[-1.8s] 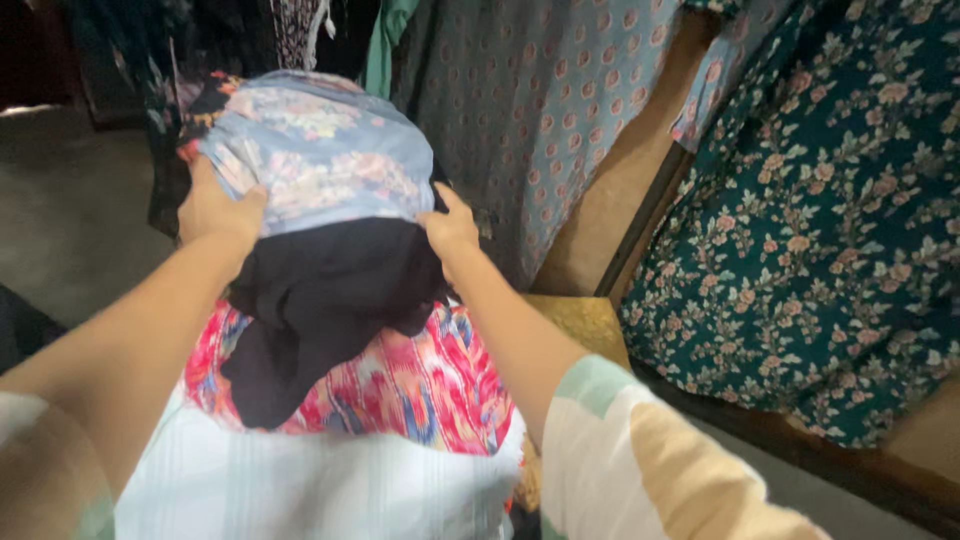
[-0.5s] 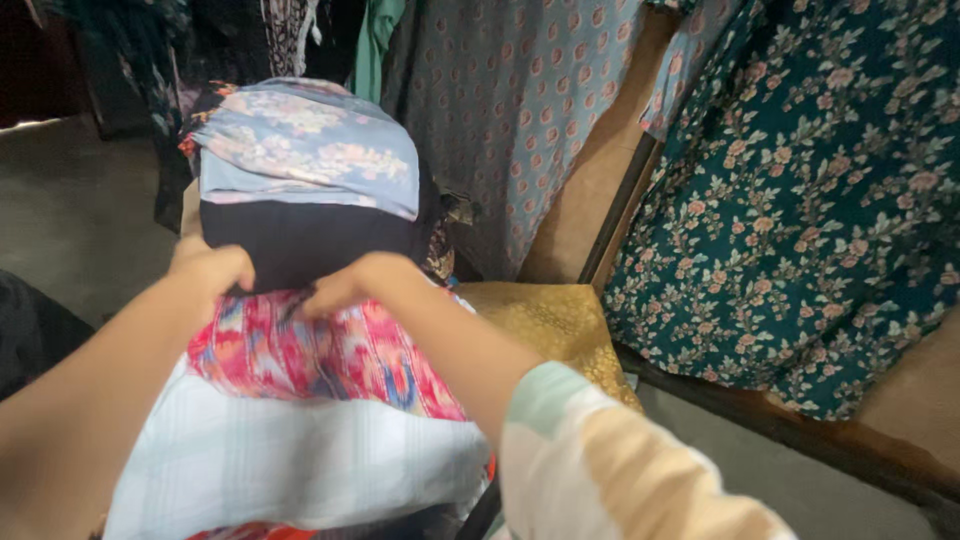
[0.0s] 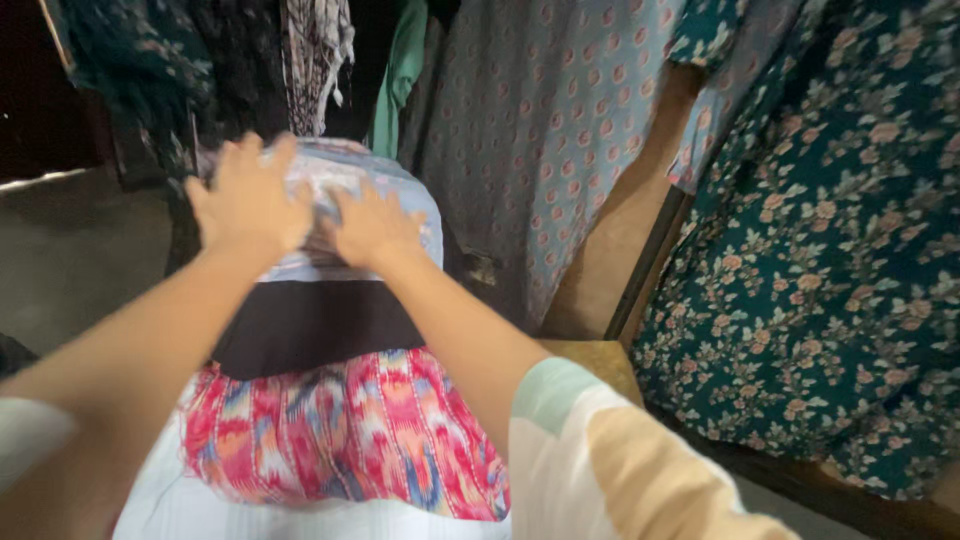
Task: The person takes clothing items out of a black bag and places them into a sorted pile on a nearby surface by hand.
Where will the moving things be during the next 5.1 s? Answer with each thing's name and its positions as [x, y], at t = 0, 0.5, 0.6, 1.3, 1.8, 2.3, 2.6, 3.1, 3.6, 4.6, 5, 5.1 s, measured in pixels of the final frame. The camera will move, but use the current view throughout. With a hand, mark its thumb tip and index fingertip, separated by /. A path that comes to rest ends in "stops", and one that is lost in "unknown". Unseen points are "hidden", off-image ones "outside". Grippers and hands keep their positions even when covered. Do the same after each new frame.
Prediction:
left hand: [298, 196]/[282, 156] [336, 258]/[331, 224] [333, 259]/[329, 224] [300, 345]/[288, 297] [304, 391]/[285, 340] outside outside outside outside unknown
right hand: [320, 230]/[329, 194] [342, 271]/[346, 229] [339, 273]/[344, 232] [315, 343]/[327, 288] [320, 393]/[336, 333] outside outside outside outside outside outside outside

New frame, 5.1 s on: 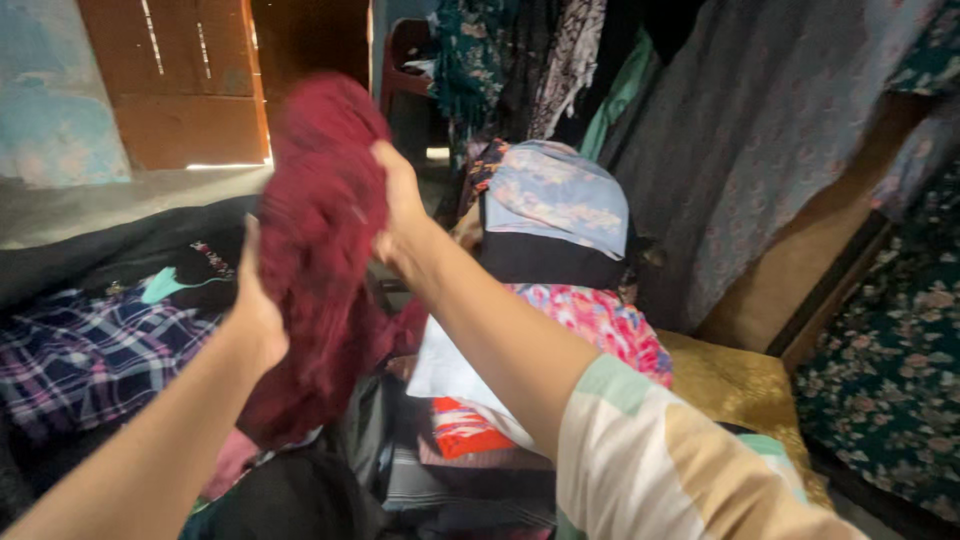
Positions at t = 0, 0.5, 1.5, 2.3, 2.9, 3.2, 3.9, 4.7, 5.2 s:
dark red plaid garment: [318, 247] [236, 196] [301, 234] [231, 338] [247, 222] [310, 284] [282, 369] [285, 380] [327, 354]
left hand: [243, 218]/[325, 222] [188, 158]/[255, 132] [186, 232]/[212, 235] [125, 294]/[103, 289] [178, 98]/[139, 70] [318, 257]/[314, 235] [243, 371]/[179, 361] [248, 325]/[222, 304] [315, 384]/[314, 359]
right hand: [367, 149]/[332, 151] [356, 188]/[356, 190] [438, 186]/[416, 186] [352, 282]/[344, 247] [316, 209]/[318, 211] [365, 244]/[360, 259] [284, 384]/[262, 321] [263, 388]/[259, 328] [319, 401]/[327, 376]

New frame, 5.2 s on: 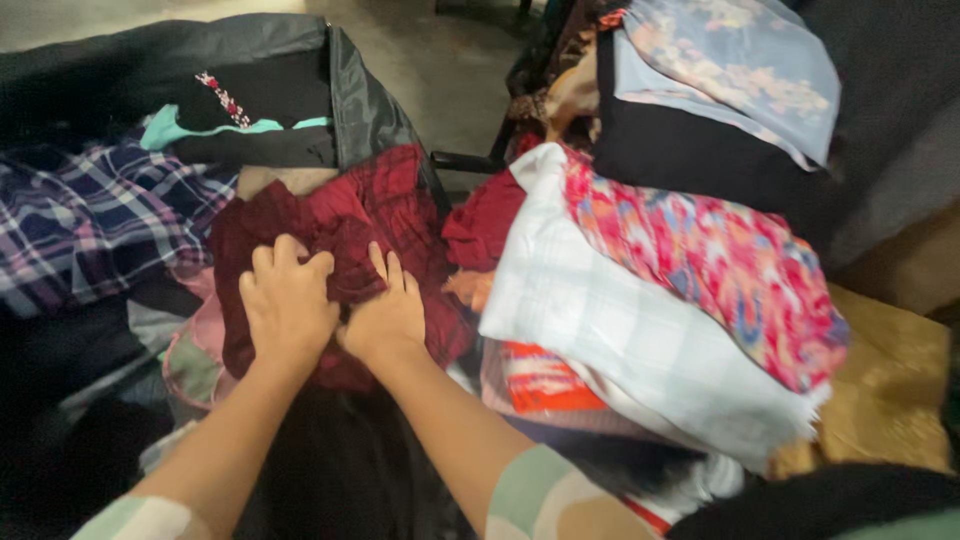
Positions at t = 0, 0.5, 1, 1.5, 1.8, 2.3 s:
dark red plaid garment: [342, 267] [335, 285] [297, 262] outside outside outside
left hand: [328, 301]/[327, 270] [309, 290]/[273, 296] outside unknown
right hand: [336, 319]/[347, 287] [375, 364]/[394, 295] [298, 210]/[316, 108] outside outside outside

